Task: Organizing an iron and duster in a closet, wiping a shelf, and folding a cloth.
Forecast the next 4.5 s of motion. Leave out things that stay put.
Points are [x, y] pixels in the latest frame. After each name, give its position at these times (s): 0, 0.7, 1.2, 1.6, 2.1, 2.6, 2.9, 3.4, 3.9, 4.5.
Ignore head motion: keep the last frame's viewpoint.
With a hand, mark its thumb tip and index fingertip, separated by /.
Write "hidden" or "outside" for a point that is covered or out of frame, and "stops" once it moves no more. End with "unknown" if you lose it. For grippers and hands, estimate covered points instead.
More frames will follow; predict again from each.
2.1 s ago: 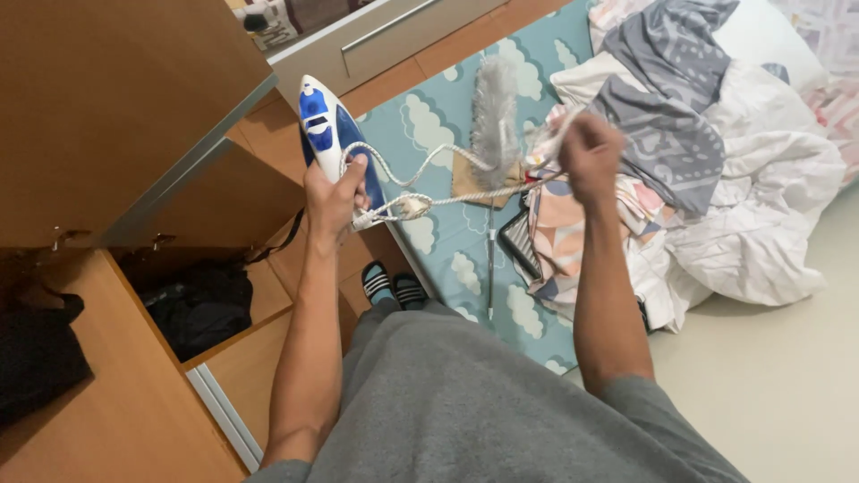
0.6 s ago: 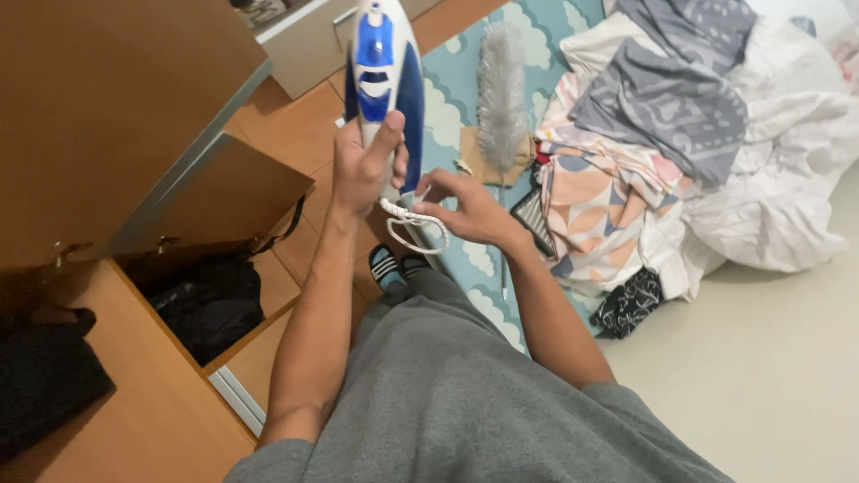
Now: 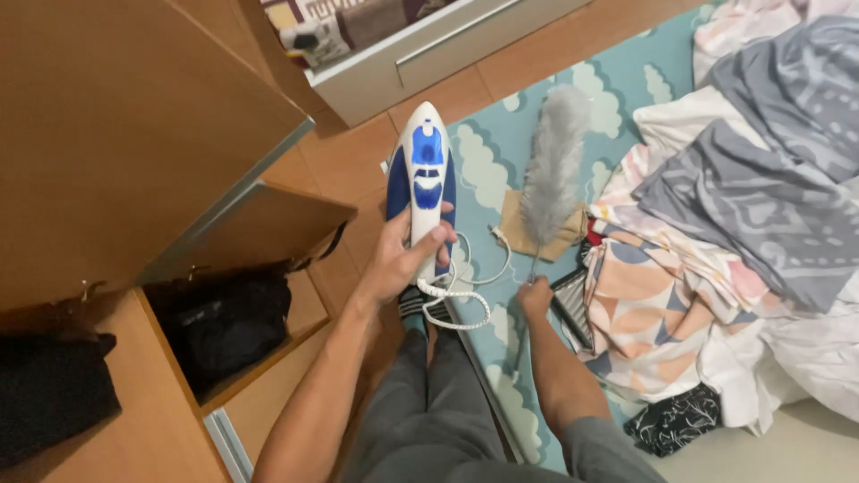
blue and white iron: [424, 190] [421, 220] [400, 188] [412, 174] [402, 160] [390, 143] [381, 215] [372, 204] [394, 193] [314, 209]
fluffy grey duster: [553, 174] [465, 162] [493, 161] [505, 143] [408, 171] [384, 183] [495, 142] [459, 169] [400, 179] [467, 152]
white iron power cord: [463, 295] [467, 308] [461, 294] [460, 301] [453, 317] [444, 328] [445, 352] [449, 309] [429, 350] [416, 339]
left hand: [441, 229]/[446, 208] [401, 175]/[438, 198] [451, 240]/[438, 222] [463, 207]/[449, 191] [384, 199]/[416, 185] [333, 184]/[390, 204] [360, 233]/[412, 226] [429, 254]/[415, 240] [399, 241]/[399, 225] [233, 242]/[293, 261]
right hand: [525, 286]/[534, 281] [543, 341]/[540, 349] [602, 330]/[601, 348] [586, 310]/[588, 322] [523, 329]/[528, 345] [517, 346]/[520, 364] [569, 299]/[567, 329] [583, 326]/[585, 337] [549, 324]/[551, 350] [554, 309]/[555, 337]

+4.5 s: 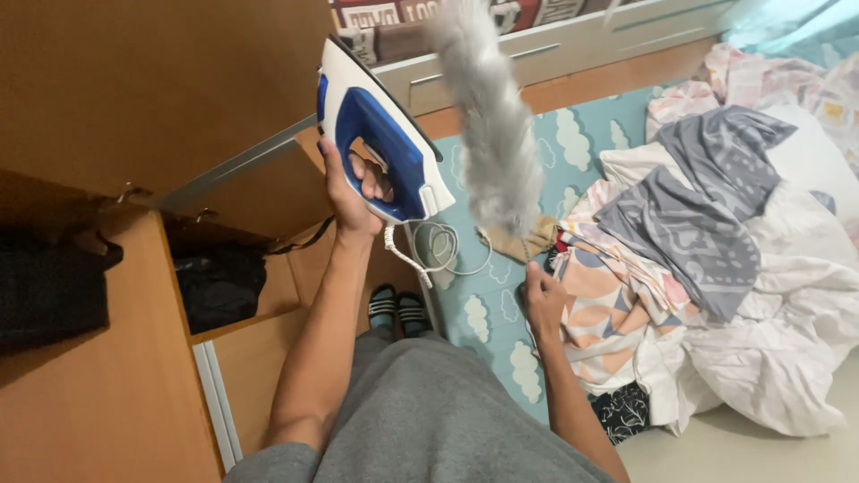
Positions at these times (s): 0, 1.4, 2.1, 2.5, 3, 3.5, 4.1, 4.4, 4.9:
blue and white iron: [381, 137] outside outside outside outside outside outside outside outside
fluffy grey duster: [491, 121] outside [139, 246] [70, 316] [23, 419] outside stops
white iron power cord: [435, 250] [241, 436] [185, 441] [195, 393] outside outside outside outside outside
left hand: [319, 147]/[354, 175] outside outside/[22, 399] outside/[46, 391] outside outside outside outside outside
right hand: [528, 268]/[525, 293] [244, 334]/[281, 337] [348, 279]/[371, 299] [298, 307]/[330, 313] [204, 341]/[239, 331] [140, 408]/[129, 389] outside outside outside

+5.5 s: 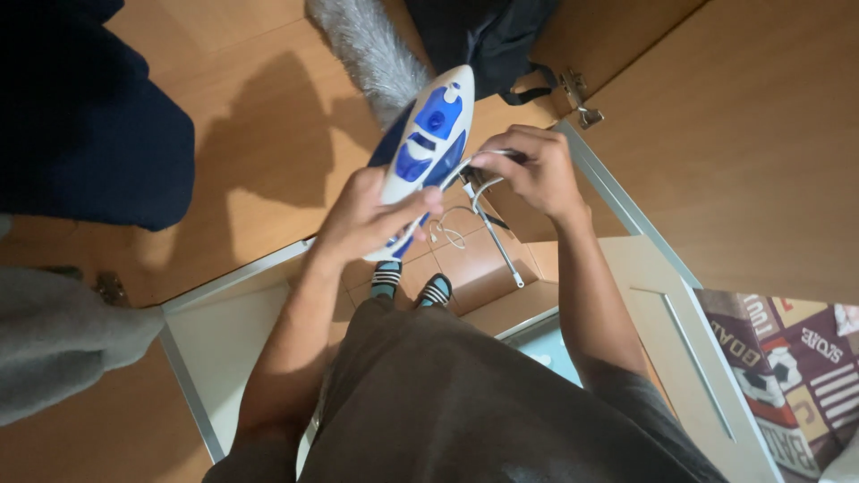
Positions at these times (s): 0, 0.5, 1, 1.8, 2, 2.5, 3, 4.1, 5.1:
blue and white iron: [421, 154] [429, 164] [416, 174] [328, 73] [327, 54] [326, 85] [303, 58] [300, 136] [277, 104]
white iron power cord: [467, 168] [487, 167] [476, 198] [409, 160] [357, 111] [338, 57] [377, 23] outside [343, 74]
left hand: [440, 198]/[441, 184] [447, 218]/[438, 203] [429, 214]/[413, 200] [316, 110]/[311, 85] [325, 80]/[313, 61] [348, 106]/[326, 77] [302, 62]/[308, 59] [286, 101]/[303, 122] [225, 36]/[245, 36]
right hand: [476, 161]/[481, 154] [495, 153]/[507, 142] [483, 191]/[488, 171] [406, 120]/[397, 120] [364, 126]/[366, 129] [338, 77]/[332, 59] [411, 53]/[409, 65] outside [457, 112]/[456, 127]

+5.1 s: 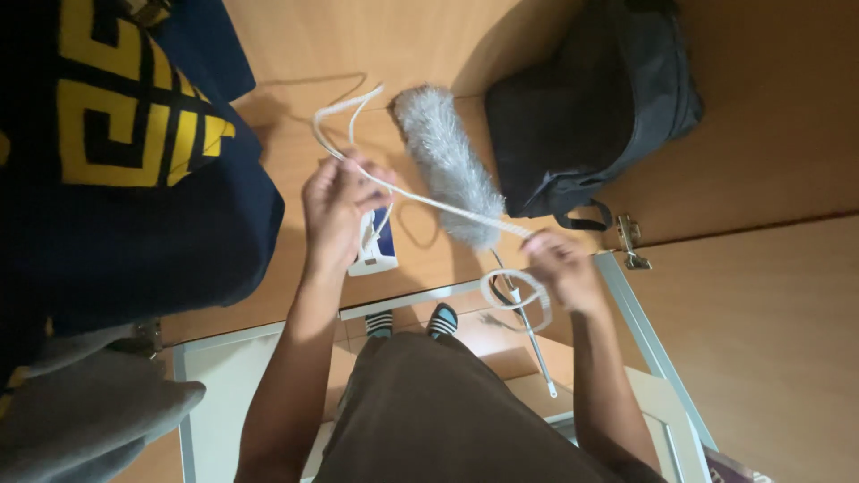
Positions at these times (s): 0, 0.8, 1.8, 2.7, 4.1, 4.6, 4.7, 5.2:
white iron power cord: [436, 204] [426, 164] [487, 211] [468, 189] [453, 212] [446, 196] [440, 197] [452, 226]
left hand: [349, 162]/[363, 160] [354, 169]/[372, 188] [503, 247]/[507, 260] [456, 201]/[465, 199] [466, 234]/[456, 220] [444, 205]/[450, 231] [416, 187]/[437, 216] [417, 189]/[440, 211]
right hand: [527, 253]/[522, 264] [483, 202]/[498, 197] [509, 146]/[500, 155] [518, 158]/[525, 127] [476, 226]/[463, 208] [473, 200]/[474, 188] [472, 202]/[477, 194] [453, 221]/[465, 188]

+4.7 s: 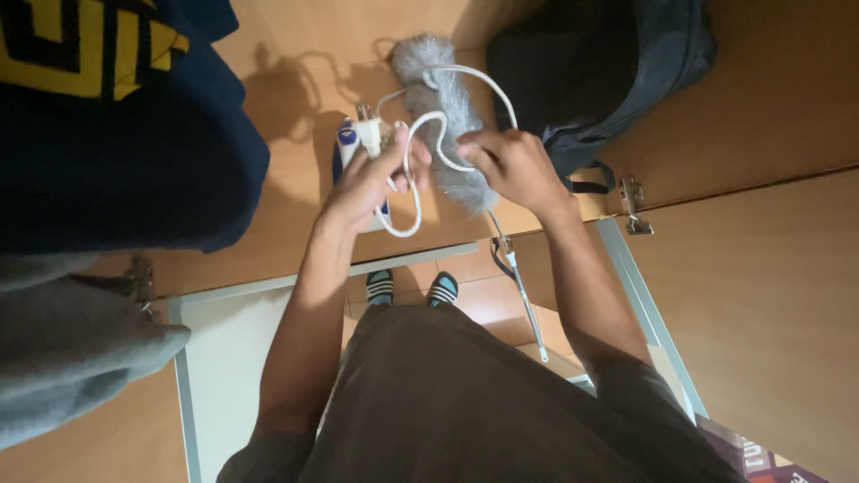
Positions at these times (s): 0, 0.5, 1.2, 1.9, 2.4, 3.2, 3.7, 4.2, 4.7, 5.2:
white iron power cord: [427, 141] [439, 171] [429, 163] [443, 205] [435, 203] [359, 160] [395, 185] [399, 178] [368, 156] [338, 163]
left hand: [401, 129]/[424, 161] [401, 129]/[426, 155] [389, 124]/[409, 95] [425, 190]/[454, 204] [417, 194]/[440, 215] [293, 120]/[313, 87] [346, 144]/[361, 179] [407, 211]/[409, 186] [348, 136]/[352, 86] [256, 118]/[310, 84]
right hand: [461, 147]/[467, 140] [441, 167]/[453, 131] [450, 195]/[436, 191] [444, 156]/[464, 162] [440, 132]/[459, 136] [427, 203]/[425, 190] [432, 227]/[433, 221] [440, 154]/[434, 140] [396, 196]/[402, 203] [416, 205]/[430, 202]

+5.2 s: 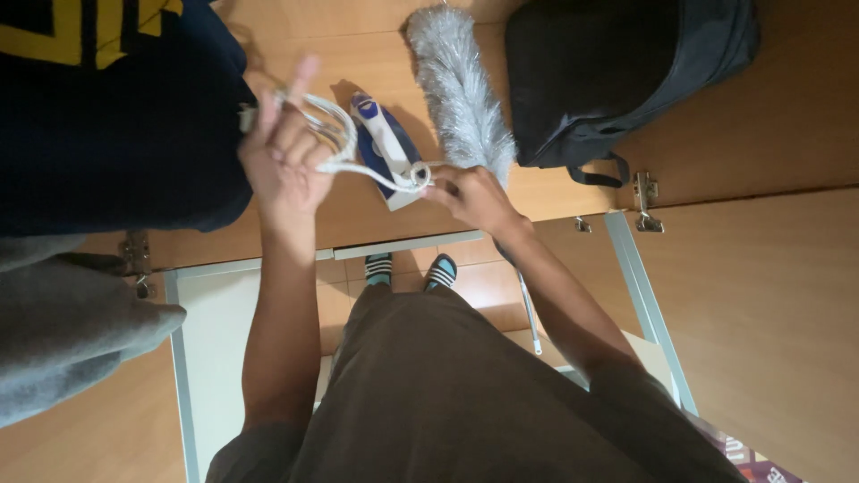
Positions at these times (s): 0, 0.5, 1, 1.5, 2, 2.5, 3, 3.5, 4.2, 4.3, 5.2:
white iron power cord: [342, 145] [364, 149] [434, 177] [441, 179] [432, 187] [420, 183] [422, 174] [429, 152] [441, 169] [442, 169] [425, 194]
left hand: [256, 92]/[315, 58] [301, 111]/[326, 73] [422, 168]/[443, 180] [411, 165]/[431, 177] [457, 192]/[458, 179] [391, 154]/[430, 146] [412, 154]/[423, 174] [418, 139]/[421, 150] [354, 138]/[375, 154] [351, 143]/[367, 157] [413, 162]/[424, 169]
right hand: [422, 193]/[436, 191] [415, 173]/[405, 147] [445, 119]/[440, 140] [482, 108]/[477, 104] [426, 126]/[425, 127] [429, 176]/[416, 163] [424, 161]/[416, 151] [436, 134]/[434, 133] [485, 126]/[468, 163] [493, 126]/[473, 162] [418, 169]/[413, 173]

